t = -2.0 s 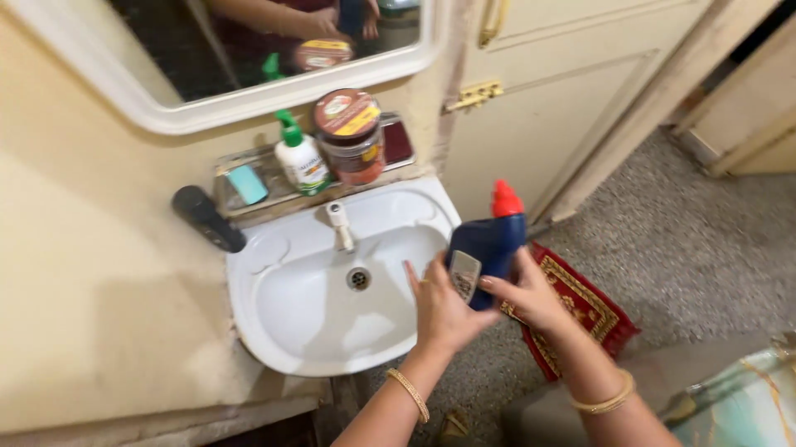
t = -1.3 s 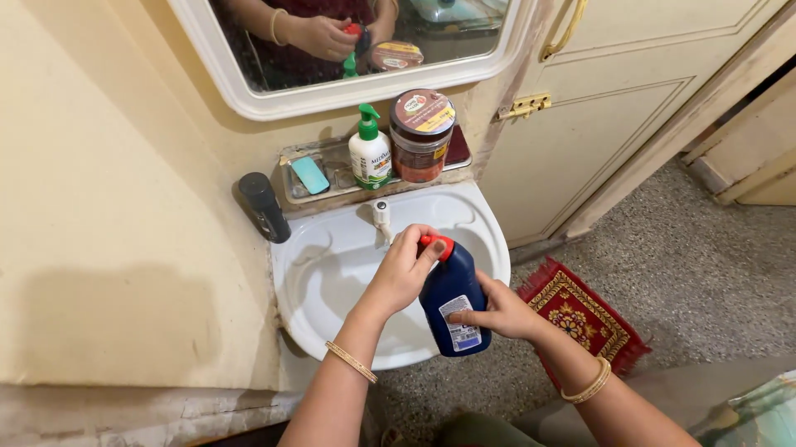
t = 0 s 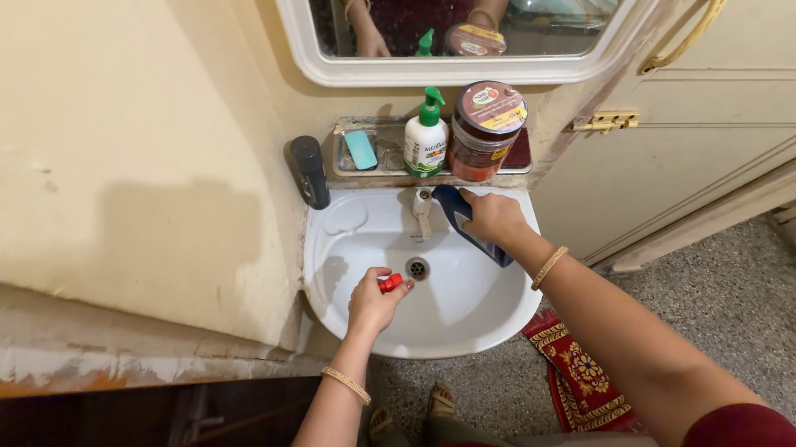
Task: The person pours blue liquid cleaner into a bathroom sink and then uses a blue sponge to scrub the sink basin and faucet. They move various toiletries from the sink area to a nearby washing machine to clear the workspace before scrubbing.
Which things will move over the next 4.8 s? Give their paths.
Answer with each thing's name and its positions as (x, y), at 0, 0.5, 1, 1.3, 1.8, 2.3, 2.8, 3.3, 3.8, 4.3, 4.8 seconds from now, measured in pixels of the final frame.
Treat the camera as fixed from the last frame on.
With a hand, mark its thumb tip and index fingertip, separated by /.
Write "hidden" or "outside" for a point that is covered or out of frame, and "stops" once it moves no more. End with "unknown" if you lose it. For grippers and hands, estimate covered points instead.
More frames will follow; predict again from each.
dark blue cleaner bottle: (475, 228) (396, 222) (392, 308) (495, 338) (525, 227) (511, 218) (512, 337) (442, 260) (459, 237) (518, 270) (411, 326)
red bottle cap: (391, 283) (392, 298) (338, 305) (373, 288) (395, 288) (393, 288) (379, 280) (374, 282) (377, 280) (374, 277) (368, 266)
left hand: (413, 283)/(387, 274) (416, 301)/(392, 288) (363, 302)/(340, 294) (396, 290)/(376, 281) (414, 292)/(395, 279) (412, 294)/(392, 281) (398, 286)/(379, 274) (393, 286)/(376, 271) (396, 284)/(379, 268) (388, 284)/(377, 269) (381, 270)/(370, 255)
right hand: (469, 225)/(462, 190) (401, 221)/(391, 192) (377, 311)/(363, 278) (485, 340)/(469, 306) (529, 230)/(524, 208) (518, 228)/(512, 204) (527, 349)/(503, 313) (446, 265)/(437, 234) (463, 241)/(455, 203) (511, 272)/(506, 237) (403, 327)/(394, 289)

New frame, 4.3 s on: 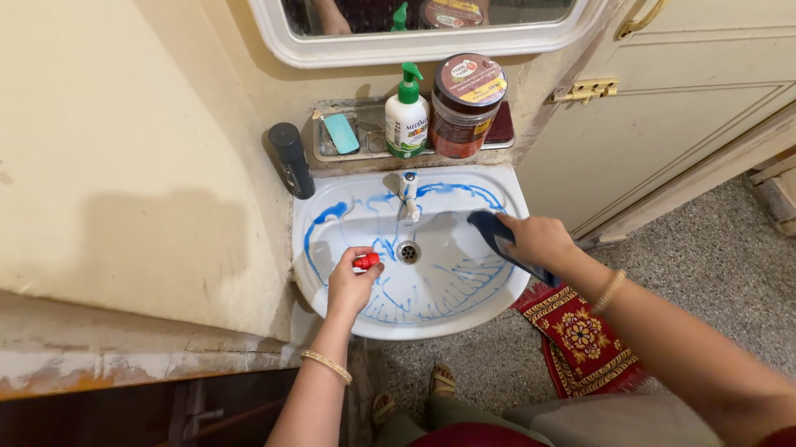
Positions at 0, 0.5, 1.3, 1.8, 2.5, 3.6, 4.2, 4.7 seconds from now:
dark blue cleaner bottle: (510, 246) (406, 308) (502, 286) (503, 282) (508, 271) outside outside outside
red bottle cap: (366, 261) (358, 250) (445, 243) (470, 240) (482, 220) outside outside hidden
left hand: (381, 267)/(369, 254) (372, 254)/(360, 239) (445, 233)/(443, 237) (474, 232)/(464, 241) (482, 218)/(475, 219) (766, 415)/(784, 338) (737, 406)/(747, 340) (579, 264)/(577, 248)
right hand: (503, 247)/(496, 214) (398, 309)/(387, 272) (502, 292)/(504, 259) (503, 295)/(502, 254) (505, 283)/(507, 242) outside outside (633, 288)/(637, 278)

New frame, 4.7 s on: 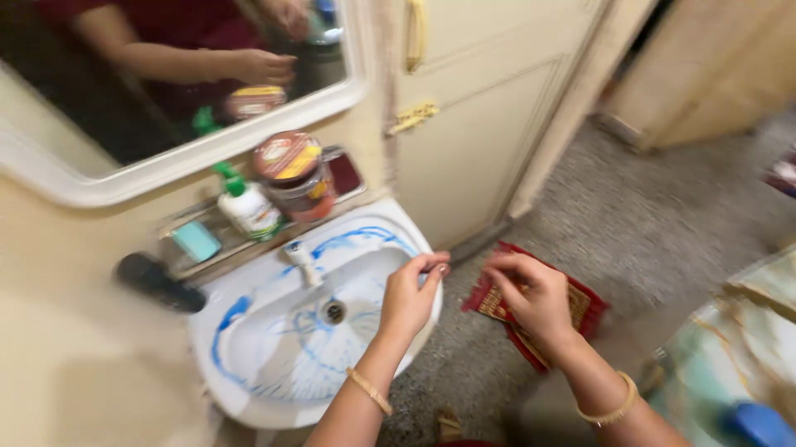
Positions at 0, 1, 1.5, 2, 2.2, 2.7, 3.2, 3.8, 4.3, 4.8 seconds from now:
plastic jar with orange label: (302, 194) (324, 285) (359, 299) (328, 308) (331, 312) (334, 319) (345, 311) (442, 264) outside outside
brown jar lid: (287, 158) (332, 241) (391, 276) (392, 258) (371, 292) (364, 300) (369, 292) (495, 246) outside outside
left hand: (444, 269)/(441, 254) (277, 313)/(308, 279) (348, 315)/(307, 280) (288, 304)/(309, 312) (295, 305)/(291, 309) (290, 303)/(332, 318) (303, 308)/(307, 293) (408, 253)/(411, 245) (748, 396)/(731, 364) outside
right hand: (490, 272)/(491, 262) (354, 284)/(346, 211) (393, 258)/(374, 263) (384, 282)/(387, 216) (385, 332)/(354, 265) (371, 334)/(354, 267) (370, 292)/(357, 255) (473, 273)/(481, 211) outside outside

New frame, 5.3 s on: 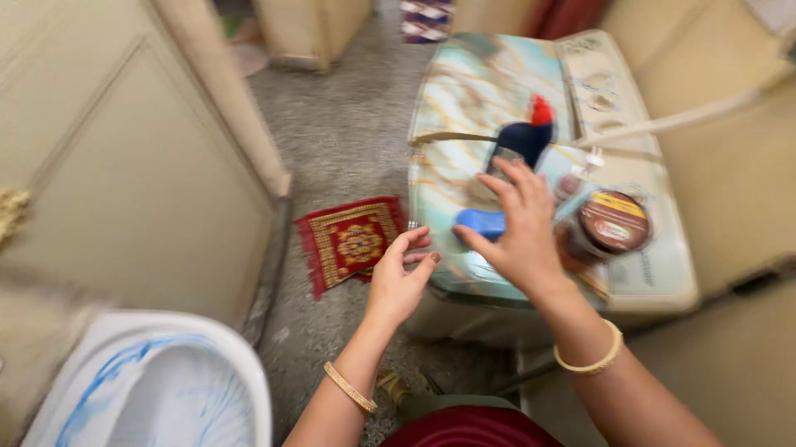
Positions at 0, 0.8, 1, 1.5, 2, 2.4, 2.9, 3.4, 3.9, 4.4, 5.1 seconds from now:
dark blue cleaner bottle: (517, 148) (517, 148) (517, 148) (517, 148) (517, 148) (517, 148) (517, 148) (517, 148) (551, 142) (543, 140) (543, 140)
red bottle cap: (541, 112) (541, 112) (541, 112) (541, 112) (541, 112) (541, 112) (541, 112) (541, 112) (583, 98) (572, 93) (572, 93)
white and green pump bottle: outside outside outside outside outside (86, 405) (291, 246) (452, 231) (503, 247) (508, 194) (500, 201)
blue scrub brush: (483, 225) (483, 225) (483, 225) (483, 225) (483, 225) (483, 225) (483, 225) (483, 225) (483, 225) (532, 197) (528, 236)
left hand: (436, 257)/(426, 228) outside outside outside outside (157, 405)/(103, 414) (264, 272)/(307, 251) (468, 263)/(446, 218) (506, 278)/(487, 236) (506, 228)/(493, 189) (380, 226)/(378, 216)
right hand: (461, 229)/(482, 179) outside outside outside outside (117, 401)/(107, 365) (327, 242)/(310, 221) (532, 166)/(594, 136) (542, 149)/(575, 138) (520, 228)/(528, 200) (387, 264)/(372, 233)

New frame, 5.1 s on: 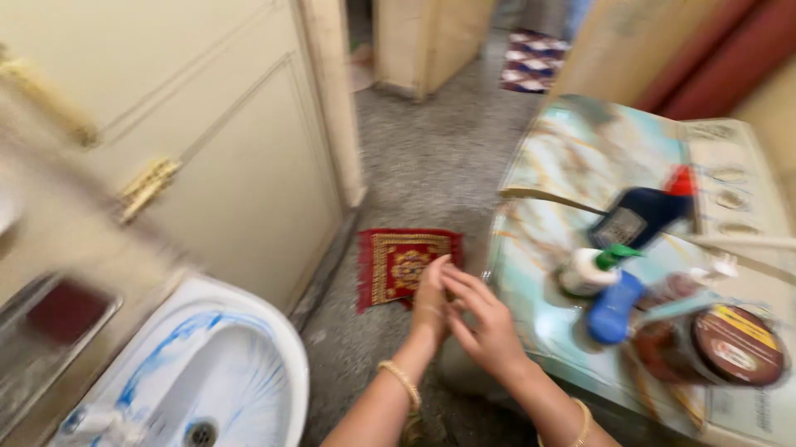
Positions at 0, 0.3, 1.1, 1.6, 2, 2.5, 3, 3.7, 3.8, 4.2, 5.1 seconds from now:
turquoise soap bar: outside outside outside outside outside outside (59, 446) (265, 262) (330, 223) (512, 174) (683, 171)
maroon scouring pad: (68, 310) (68, 310) (68, 310) (41, 314) (31, 430) outside (75, 436) (282, 262) (342, 229) (514, 189) (665, 190)
black spray can: outside outside outside outside outside outside outside (163, 332) (246, 236) (461, 133) (715, 90)
left hand: (447, 269)/(446, 257) (264, 340)/(237, 330) outside outside outside outside outside (181, 327)/(107, 314) (264, 242)/(201, 210) (482, 141)/(457, 95) (719, 106)/(741, 59)
right hand: (453, 313)/(446, 278) (243, 380)/(224, 369) (11, 356)/outside (33, 322)/(2, 279) (12, 438)/(6, 413) outside (62, 426)/(51, 430) (286, 252)/(269, 250) (353, 219)/(337, 213) (529, 193)/(528, 181) (658, 190)/(681, 207)

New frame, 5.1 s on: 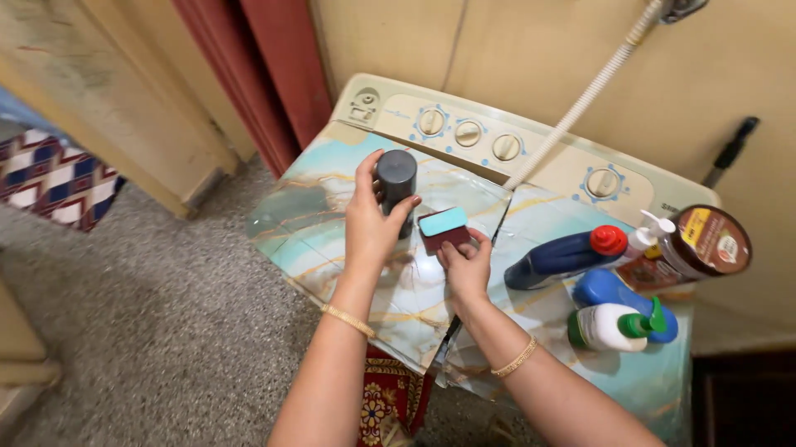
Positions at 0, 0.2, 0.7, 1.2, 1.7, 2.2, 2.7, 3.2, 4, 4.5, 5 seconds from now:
turquoise soap bar: (442, 222) (461, 194) (461, 194) (461, 194) (461, 194) (461, 194) (461, 194) (461, 194) (461, 194) (461, 194) hidden
maroon scouring pad: (445, 235) outside outside outside outside outside outside outside outside outside hidden
black spray can: (397, 189) (447, 434) (447, 434) (447, 434) (447, 434) (447, 434) (447, 434) (447, 434) (447, 434) (447, 434) hidden
blue scrub brush: (622, 298) (622, 298) (622, 298) (622, 298) (622, 298) (622, 298) (622, 298) (622, 298) (622, 298) outside outside
left hand: (419, 199)/(378, 153) (407, 195)/(359, 139) (696, 243)/(652, 167) unknown
right hand: (445, 245)/(467, 231) (443, 245)/(469, 227) (685, 335)/(688, 273) unknown

